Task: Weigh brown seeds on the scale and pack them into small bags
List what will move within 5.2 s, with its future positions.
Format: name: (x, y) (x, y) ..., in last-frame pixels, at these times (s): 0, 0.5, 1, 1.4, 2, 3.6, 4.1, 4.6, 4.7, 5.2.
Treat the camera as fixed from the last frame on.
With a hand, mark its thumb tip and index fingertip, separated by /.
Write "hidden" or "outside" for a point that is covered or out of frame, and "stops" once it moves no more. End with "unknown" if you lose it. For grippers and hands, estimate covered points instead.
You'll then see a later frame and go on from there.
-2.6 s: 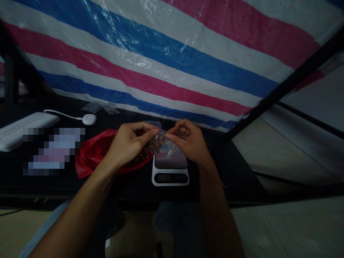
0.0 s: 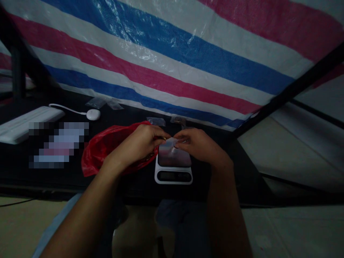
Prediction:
red plastic bag of seeds: (116, 147) (116, 147) (116, 147) (116, 147) (125, 142) (121, 146) stops
left hand: (165, 141)/(173, 141) (176, 145)/(184, 149) (175, 145)/(188, 148) (160, 130)/(167, 130) unknown
right hand: (176, 145)/(171, 141) (186, 136)/(180, 132) (186, 132)/(181, 130) (182, 134)/(177, 134) (155, 133)/(151, 120) (144, 147)/(137, 148) (162, 138)/(155, 135) (175, 141)/(171, 137) (175, 142)/(172, 137) (177, 145)/(173, 142)

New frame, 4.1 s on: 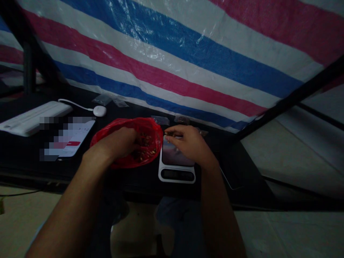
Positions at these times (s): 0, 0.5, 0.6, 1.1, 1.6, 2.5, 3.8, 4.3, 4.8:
right hand: (167, 137)/(160, 134) (179, 140)/(176, 136) (180, 141)/(176, 136) (181, 144)/(177, 141) (183, 141)/(178, 140) (184, 140)/(179, 144) (189, 140)/(185, 141) (183, 140)/(177, 139) (178, 140)/(173, 139)

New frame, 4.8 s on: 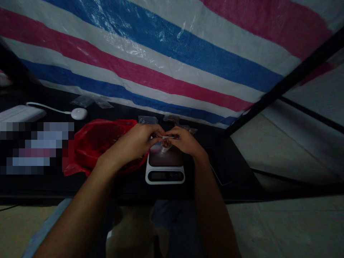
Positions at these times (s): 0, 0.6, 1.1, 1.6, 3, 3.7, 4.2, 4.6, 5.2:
small clear zip bag: hidden hidden hidden hidden hidden (150, 120) (151, 111) (147, 139) (152, 145)
left hand: (160, 139)/(166, 138) (163, 139)/(171, 139) (155, 133)/(160, 133) (153, 132)/(157, 131) unknown
right hand: (166, 139)/(161, 140) (169, 139)/(165, 137) (169, 136)/(168, 134) (171, 128)/(168, 128) (167, 141)/(165, 138) (160, 126)/(155, 114) (158, 120)/(156, 106) (155, 150)/(153, 130) (167, 152)/(165, 142)

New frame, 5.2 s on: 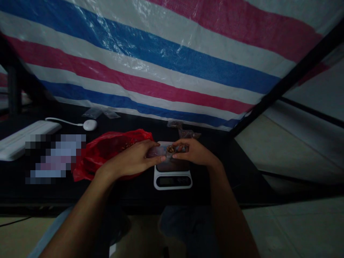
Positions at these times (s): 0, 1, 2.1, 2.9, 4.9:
small clear measuring cup: (171, 152) (171, 146) (180, 149) (173, 153) (173, 153)
small clear zip bag: (159, 151) (162, 148) (161, 136) (163, 131) (136, 123)
left hand: (165, 157)/(161, 150) (172, 155)/(168, 145) (166, 136)/(166, 133) (171, 133)/(166, 122) (144, 112)/(136, 99)
right hand: (173, 157)/(171, 148) (169, 149)/(165, 140) (180, 149)/(180, 142) (225, 166)/(227, 169) unknown

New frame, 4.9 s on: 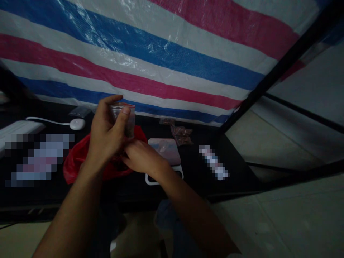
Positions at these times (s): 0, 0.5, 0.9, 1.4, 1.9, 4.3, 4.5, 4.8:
small clear zip bag: (124, 120) (131, 125) (134, 125) (127, 121) (150, 120) (159, 131) stops
left hand: (131, 109)/(123, 96) (139, 117)/(134, 105) (142, 117)/(137, 104) (139, 114)/(127, 98) (157, 121)/(153, 108) (116, 152)/(119, 152) (117, 149)/(124, 151) (125, 148)/(132, 150)

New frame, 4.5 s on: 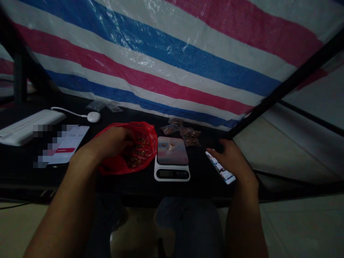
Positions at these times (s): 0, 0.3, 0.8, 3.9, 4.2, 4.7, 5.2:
left hand: (128, 143)/(134, 146) (137, 143)/(142, 145) (159, 135)/(165, 136) (120, 156)/(126, 160) (121, 151)/(128, 153) (124, 154)/(131, 158) (123, 153)/(128, 154)
right hand: (203, 144)/(206, 139) (166, 141)/(163, 139) (178, 137)/(175, 136) (131, 156)/(127, 156) (133, 154)/(129, 157) (135, 152)/(130, 155) (133, 149)/(130, 148)

